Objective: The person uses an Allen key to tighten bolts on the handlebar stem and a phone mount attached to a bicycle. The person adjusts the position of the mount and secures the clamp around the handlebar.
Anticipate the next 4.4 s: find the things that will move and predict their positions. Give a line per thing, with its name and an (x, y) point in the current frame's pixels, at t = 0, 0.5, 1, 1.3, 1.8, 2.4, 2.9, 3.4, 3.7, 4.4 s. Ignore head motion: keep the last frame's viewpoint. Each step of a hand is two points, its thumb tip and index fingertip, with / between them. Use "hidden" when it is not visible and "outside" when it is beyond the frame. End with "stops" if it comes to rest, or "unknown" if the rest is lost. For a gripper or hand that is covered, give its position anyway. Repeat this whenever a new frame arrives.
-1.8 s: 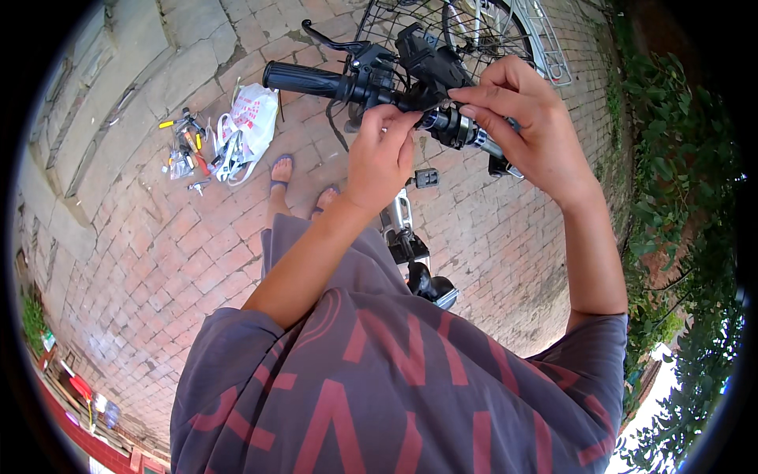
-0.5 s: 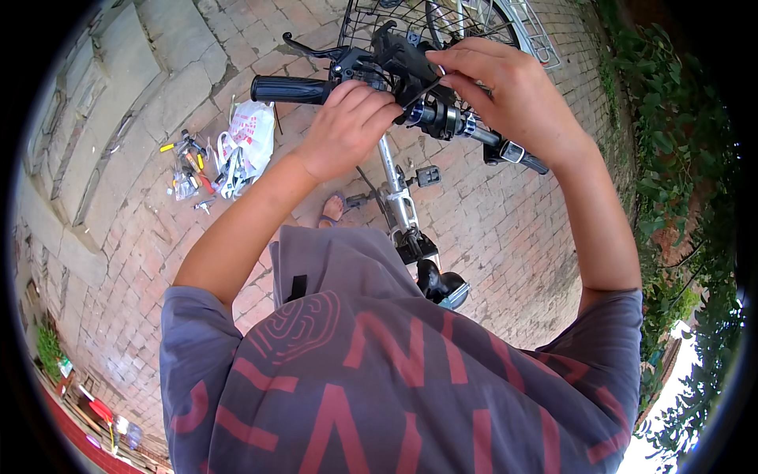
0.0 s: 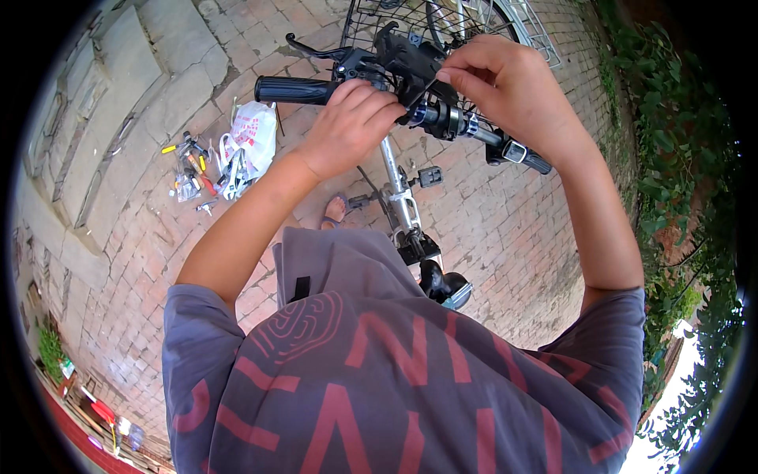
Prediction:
silver L-shaped Allen key: (429, 87) (436, 88) (431, 83) (430, 83) (437, 87) (423, 96) (441, 88) (434, 90) (433, 93) (447, 104)
black phone mount: (407, 60) (407, 60) (406, 62) (405, 60) (410, 62) (405, 61) (409, 64) (405, 65) (404, 63) (410, 82)
left hand: (383, 124)/(399, 111) (386, 125)/(400, 110) (388, 129)/(402, 112) (408, 116)/(401, 104) (414, 107)/(407, 105) (397, 127)/(403, 114) (414, 112)/(406, 108) (412, 117)/(404, 109) (394, 125)/(395, 88) (396, 128)/(408, 98)
right hand: (445, 75)/(447, 67) (450, 85)/(439, 72) (451, 73)/(448, 70) (447, 73)/(444, 71) (465, 93)/(444, 71) (427, 86)/(449, 91) (440, 71)/(443, 75) (457, 85)/(442, 72) (458, 91)/(447, 80) (453, 114)/(450, 105)

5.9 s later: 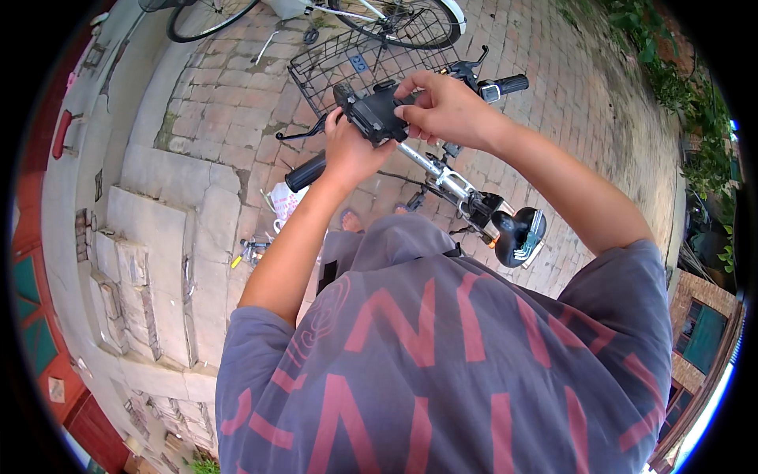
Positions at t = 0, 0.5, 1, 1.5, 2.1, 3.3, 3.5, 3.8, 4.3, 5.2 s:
silver L-shaped Allen key: (412, 96) (408, 117) (419, 119) (409, 121) hidden (423, 110) (418, 112) (424, 114) (435, 114) (465, 178)
black phone mount: (375, 113) (377, 112) (386, 113) (381, 110) (380, 109) (390, 108) (387, 106) (393, 107) (397, 110) (377, 119)
right hand: (397, 112)/(402, 116) (413, 123)/(410, 112) (420, 126)/(436, 138) (415, 124)/(414, 118) (412, 130)/(424, 117) (416, 98)/(418, 107) (417, 103)/(410, 103) (430, 118)/(423, 107) (436, 130)/(447, 126) (468, 168)/(476, 188)

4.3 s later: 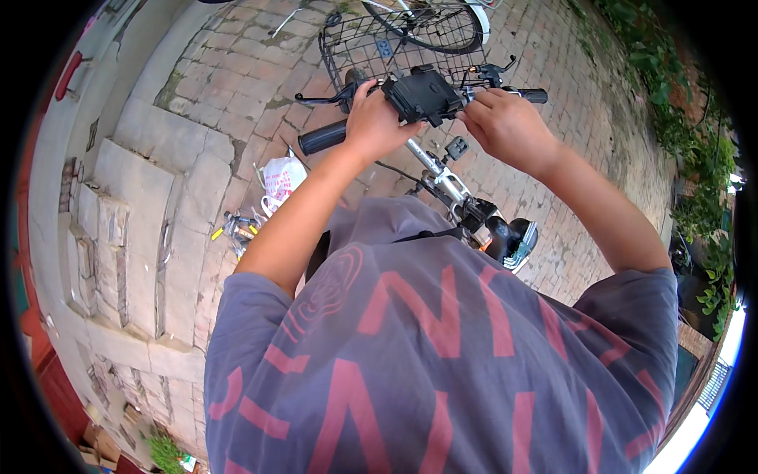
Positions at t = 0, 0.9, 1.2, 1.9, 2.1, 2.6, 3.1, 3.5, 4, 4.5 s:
silver L-shaped Allen key: (463, 104) (478, 173) hidden hidden hidden hidden hidden (401, 180) (398, 141) (403, 138)
black phone mount: (422, 96) (401, 100) (371, 106) (359, 115) (334, 157) (422, 146) (417, 147) (399, 130) (366, 117) (379, 123)
left hand: (420, 126)/(417, 100) (414, 129)/(413, 113) (397, 134)/(387, 118) (374, 129)/(388, 99) (348, 124)/(345, 107) (404, 127)/(393, 98) (394, 125)/(398, 100) (412, 104)/(383, 93) (397, 106)/(364, 74) (390, 98)/(379, 82)
right hand: (462, 120)/(472, 118) (482, 164)/(487, 185) (438, 169)/(442, 177) (388, 135)/(387, 124) (382, 141)/(386, 124) (389, 155)/(396, 158) (401, 156)/(402, 142) (409, 180)/(390, 179) (394, 166)/(404, 149) (400, 163)/(409, 146)

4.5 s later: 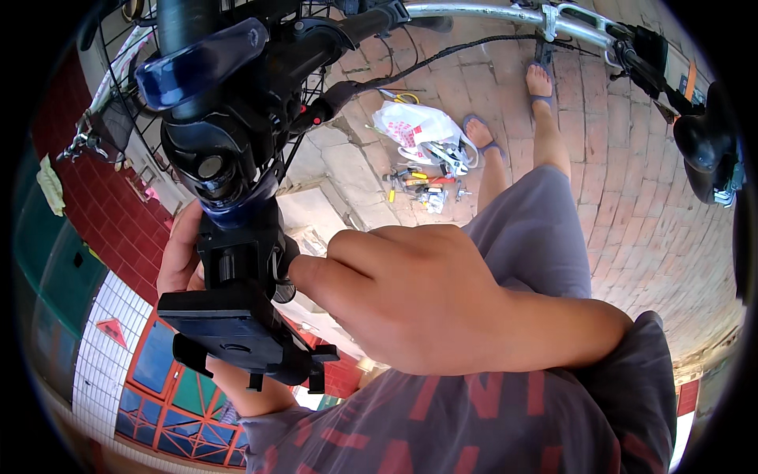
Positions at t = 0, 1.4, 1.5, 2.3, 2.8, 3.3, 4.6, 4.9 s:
silver L-shaped Allen key: (282, 281) (297, 297) (295, 299) (304, 291) (310, 286) (374, 233) (369, 206) (381, 190)
black phone mount: (240, 320) (243, 326) (243, 329) (190, 332) (254, 334) (268, 328) (289, 320) (299, 321)
left hand: (211, 248)/(202, 196) (213, 265)/(202, 203) (212, 260)/(200, 206) (208, 276)/(199, 221) (207, 264)/(203, 218) (221, 268)/(217, 216) (269, 278)/(236, 212) (282, 276)/(224, 216)
right hand: (334, 293)/(308, 272) (385, 299)/(343, 277) (395, 304)/(351, 280) (399, 277)/(372, 259) (398, 274)/(385, 260) (375, 255)/(369, 231) (344, 248)/(327, 212) (359, 215)/(348, 184)

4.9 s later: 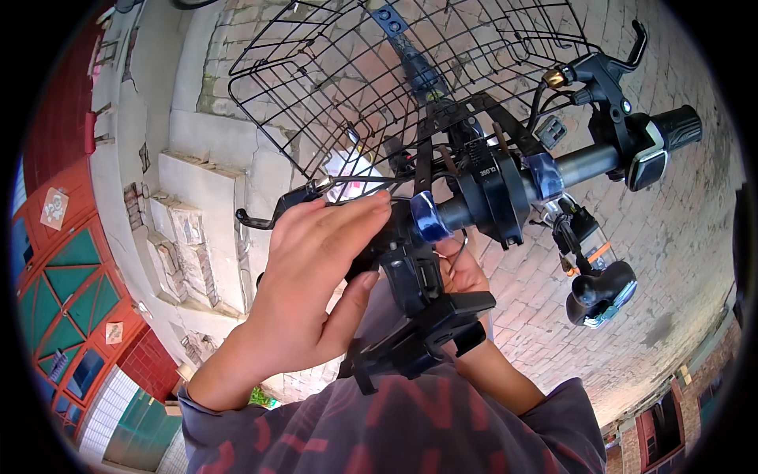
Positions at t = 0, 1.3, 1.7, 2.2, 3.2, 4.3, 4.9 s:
silver L-shaped Allen key: (457, 255) (451, 265) (444, 258) (431, 263) (487, 247) (471, 207) (391, 217)
black phone mount: (420, 326) (449, 311) (457, 321) (461, 327) (455, 315) (467, 298) (467, 297)
left hand: (361, 282)/(388, 212) (415, 270)/(396, 203) (426, 268)/(402, 202) (429, 269)/(407, 205) (423, 266)/(402, 207) (434, 263)/(411, 198) (439, 264)/(410, 199)
right hand: (435, 262)/(422, 234) (529, 251)/(470, 253) (517, 237)/(441, 237) (507, 249)/(430, 244) (526, 245)/(504, 230) (494, 188)/(473, 187) (389, 216)/(395, 195)

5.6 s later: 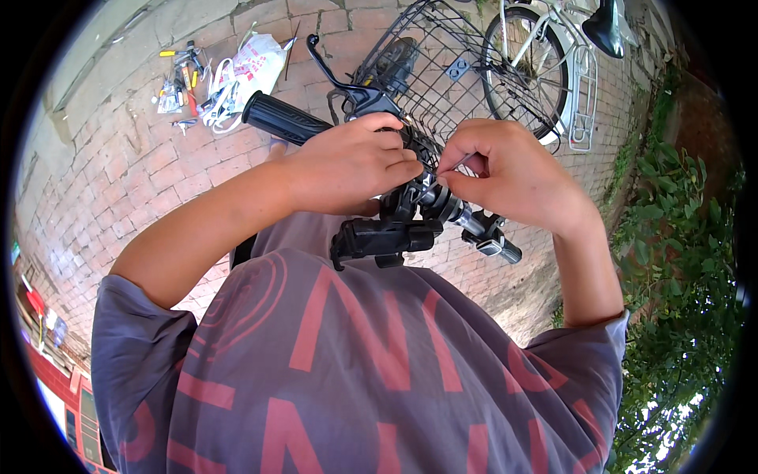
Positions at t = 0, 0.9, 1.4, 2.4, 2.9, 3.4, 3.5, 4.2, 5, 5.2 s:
silver L-shaped Allen key: (438, 180) (449, 183) (436, 179) (447, 198) (449, 193) (447, 189) (437, 179) (448, 191) (427, 199) (429, 201)
right hand: (454, 178)/(453, 172) (464, 180)/(458, 179) (456, 173)/(450, 171) (465, 195)/(464, 191) (464, 192)/(464, 189) (459, 186)/(458, 181) (455, 178)/(452, 173) (466, 190)/(466, 186) (448, 201)/(445, 198) (449, 203)/(446, 200)

